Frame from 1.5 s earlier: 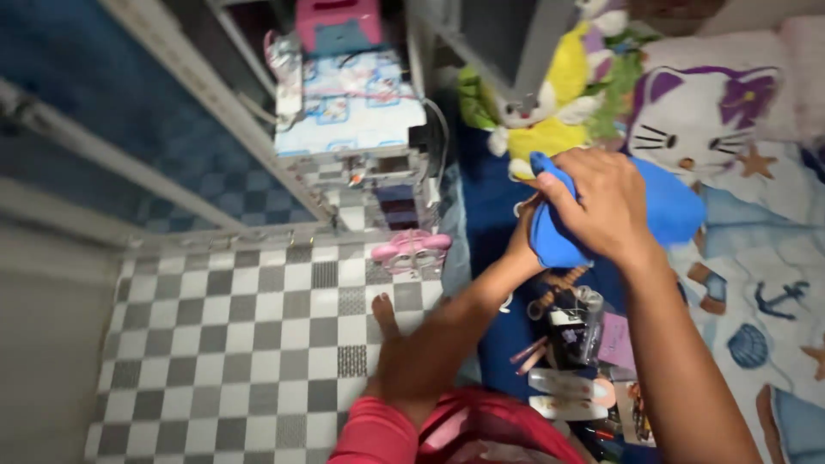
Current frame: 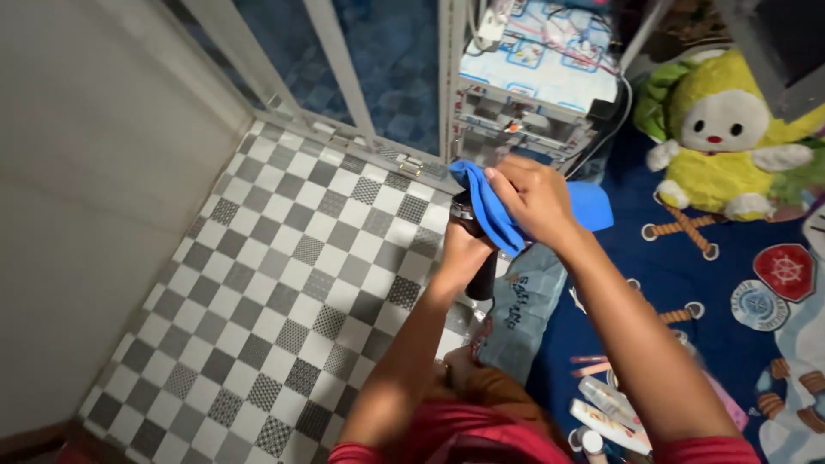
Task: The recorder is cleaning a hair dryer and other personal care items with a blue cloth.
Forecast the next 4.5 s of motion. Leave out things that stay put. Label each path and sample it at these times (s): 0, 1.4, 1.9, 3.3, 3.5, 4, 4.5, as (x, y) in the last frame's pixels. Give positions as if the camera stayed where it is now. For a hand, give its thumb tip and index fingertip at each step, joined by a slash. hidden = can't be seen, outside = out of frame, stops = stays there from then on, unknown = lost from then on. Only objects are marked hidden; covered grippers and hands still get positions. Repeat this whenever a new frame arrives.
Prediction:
black gun-shaped hair dryer: (472, 222) (528, 230) (611, 179) (666, 230) (672, 240) (682, 310) (665, 273)
blue cloth: (503, 210) (611, 220) (598, 254) (648, 309) (712, 336) (720, 265) outside
left hand: (512, 231)/(500, 203) (545, 253)/(521, 212) (591, 206)/(596, 192) (673, 259)/(667, 206) (671, 273)/(676, 207) (670, 351)/(687, 286) (650, 326)/(669, 239)
right hand: (489, 177)/(493, 182) (646, 184)/(647, 190) (587, 250)/(628, 212) (684, 285)/(672, 272) (796, 338)/(751, 315) (717, 278)/(713, 251) outside

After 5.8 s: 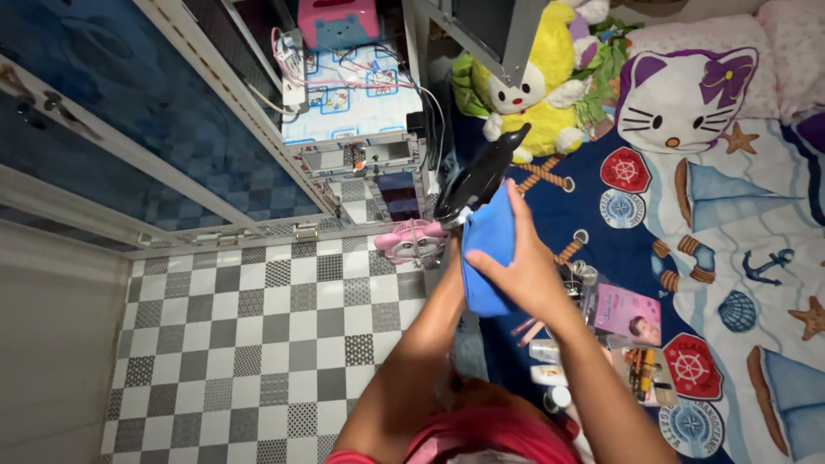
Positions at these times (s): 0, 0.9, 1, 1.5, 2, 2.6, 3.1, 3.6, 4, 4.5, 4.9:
black gun-shaped hair dryer: (477, 180) (538, 185) (540, 178) (530, 167) (506, 171) hidden hidden (504, 213) (505, 181) (540, 202) (548, 195)
blue cloth: (489, 250) (519, 275) (517, 270) (524, 235) (536, 262) (488, 214) (506, 229) (595, 171) (522, 234) (540, 277) (536, 266)
left hand: (487, 214)/(510, 202) (505, 221)/(518, 199) (508, 222)/(519, 196) (527, 195)/(529, 180) (498, 196)/(516, 195) (541, 234)/(527, 199) (537, 261)/(524, 230) (524, 245)/(490, 198) (509, 202)/(470, 160) (509, 232)/(520, 203) (508, 233)/(529, 202)
right hand: (474, 255)/(518, 183) (520, 273)/(504, 249) (513, 271)/(505, 238) (510, 247)/(544, 209) (553, 238)/(551, 226) (487, 221)/(478, 194) (501, 207)/(491, 175) (623, 149)/(591, 150) (499, 255)/(492, 224) (533, 282)/(493, 284) (522, 281)/(509, 261)

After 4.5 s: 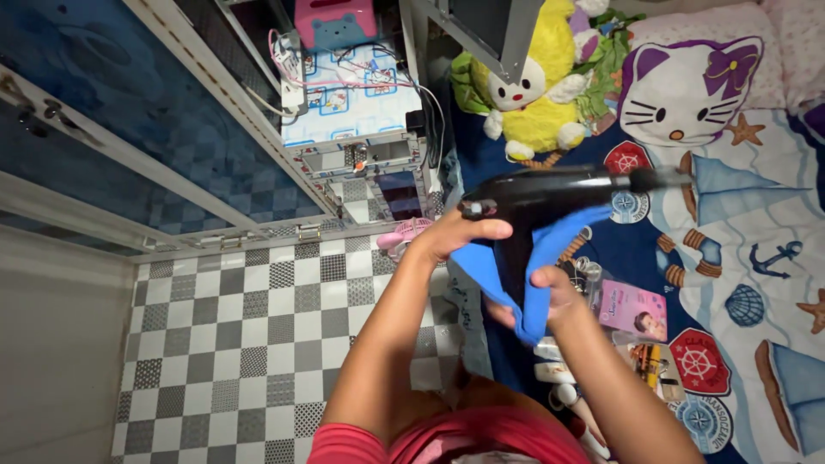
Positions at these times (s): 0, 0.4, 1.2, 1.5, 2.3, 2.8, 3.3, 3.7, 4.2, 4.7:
black gun-shaped hair dryer: (535, 198) (542, 192) (470, 171) (475, 193) (486, 247) (513, 244) (505, 258) (463, 211) (464, 201) (493, 173)
blue cloth: (535, 273) (532, 263) (558, 211) (468, 215) (492, 218) (518, 162) (499, 208) (576, 134) (567, 159) (488, 257)
left hand: (504, 229)/(515, 201) (502, 230)/(523, 199) (476, 198)/(474, 178) (506, 231)/(488, 199) (501, 248)/(485, 204) (498, 258)/(490, 227) (483, 254)/(482, 241) (481, 229)/(455, 202) (480, 226)/(461, 200) (484, 195)/(484, 191)
right hand: (528, 279)/(489, 281) (518, 277)/(505, 259) (560, 237)/(565, 210) (482, 237)/(463, 178) (499, 233)/(486, 191) (527, 191)/(520, 175) (510, 222)/(507, 213) (580, 168)/(567, 116) (556, 179)/(547, 165) (475, 254)/(482, 197)

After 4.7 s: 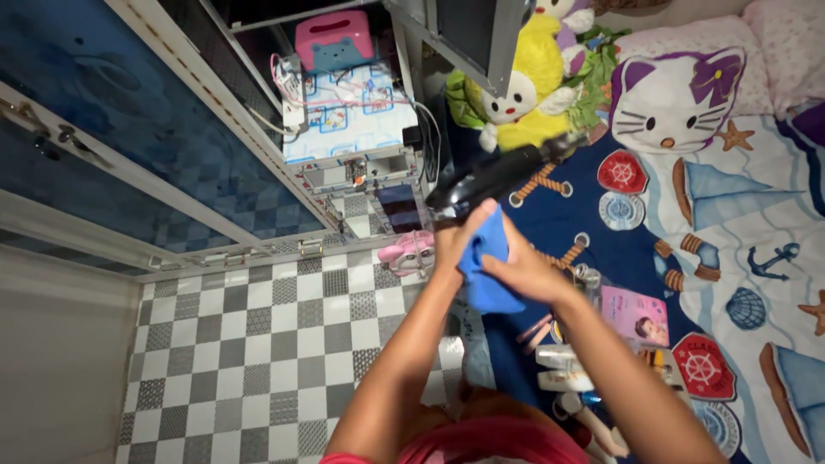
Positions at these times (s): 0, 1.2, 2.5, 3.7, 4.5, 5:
black gun-shaped hair dryer: (490, 182) (468, 172) (478, 182) (464, 170) (507, 263) (509, 199)
blue cloth: (487, 264) (493, 253) (493, 249) (483, 236) (491, 201) (497, 263)
left hand: (481, 203)/(481, 200) (475, 191)/(479, 172) (476, 211)/(480, 205) (483, 190)/(491, 188) (508, 271)/(499, 242) (469, 251)/(473, 245)
right hand: (474, 261)/(480, 206) (489, 268)/(511, 220) (491, 256)/(487, 205) (479, 255)/(500, 218) (486, 226)/(496, 188) (510, 283)/(481, 243)

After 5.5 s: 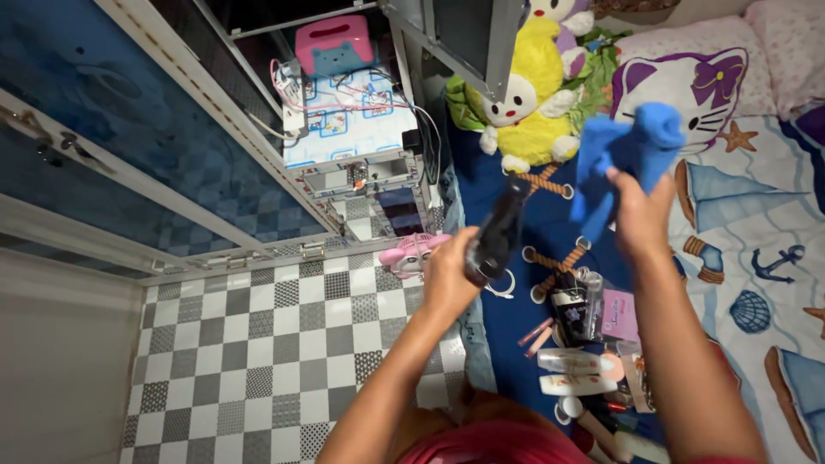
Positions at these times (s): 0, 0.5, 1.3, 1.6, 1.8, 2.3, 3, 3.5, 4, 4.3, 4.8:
black gun-shaped hair dryer: (496, 236) (486, 201) (503, 183) (459, 178) (469, 190) (504, 246) (504, 261) (475, 183) (499, 209) (504, 192) (465, 161)
blue cloth: (625, 155) (506, 255) (488, 248) (484, 260) (549, 194) (503, 182) (484, 196) (506, 226) (520, 276) (500, 255) (489, 231)
left hand: (490, 264)/(479, 233) (487, 230)/(484, 207) (488, 222)/(496, 217) (472, 199)/(469, 197) (480, 214)/(458, 193) (510, 260)/(496, 223) (483, 253)/(489, 231) (478, 209)/(481, 197) (475, 236)/(499, 233) (480, 222)/(492, 223) (471, 190)/(490, 184)
right hand: (605, 174)/(597, 167) (492, 258)/(489, 232) (471, 271)/(479, 236) (487, 276)/(507, 234) (508, 228)/(551, 156) (493, 198)/(491, 177) (482, 222)/(483, 196) (501, 232)/(492, 219) (515, 284)/(464, 293) (483, 280)/(479, 271) (470, 260)/(501, 204)

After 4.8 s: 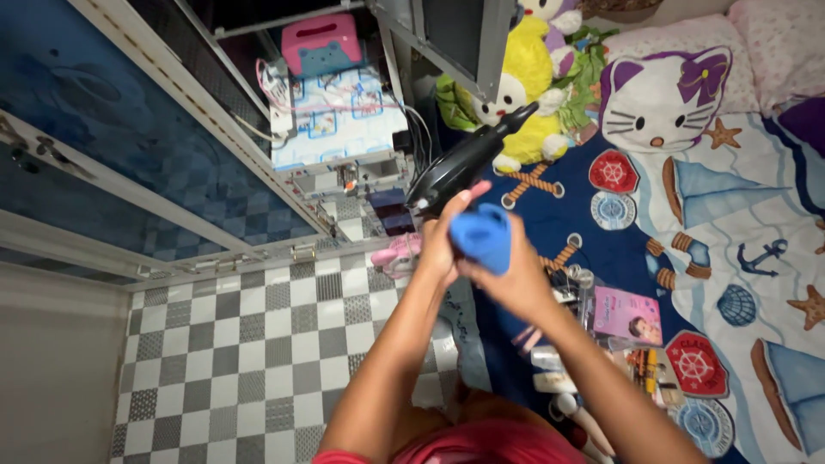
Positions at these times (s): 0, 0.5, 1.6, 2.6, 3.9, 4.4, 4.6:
black gun-shaped hair dryer: (458, 168) (486, 190) (496, 240) (477, 204) (513, 195) (520, 201) (478, 271)
blue cloth: (482, 237) (490, 261) (503, 174) (497, 270) (447, 261) (445, 234) (457, 220)
left hand: (464, 197)/(483, 190) (472, 217)/(497, 214) (510, 263)/(497, 225) (466, 231)/(508, 215) (493, 252)/(483, 219) (492, 261)/(484, 237) (488, 261)/(476, 248)
right hand: (464, 266)/(494, 210) (469, 281)/(465, 275) (497, 187)/(493, 160) (493, 275)/(464, 297) (452, 267)/(439, 224) (448, 253)/(444, 216) (459, 244)/(456, 214)

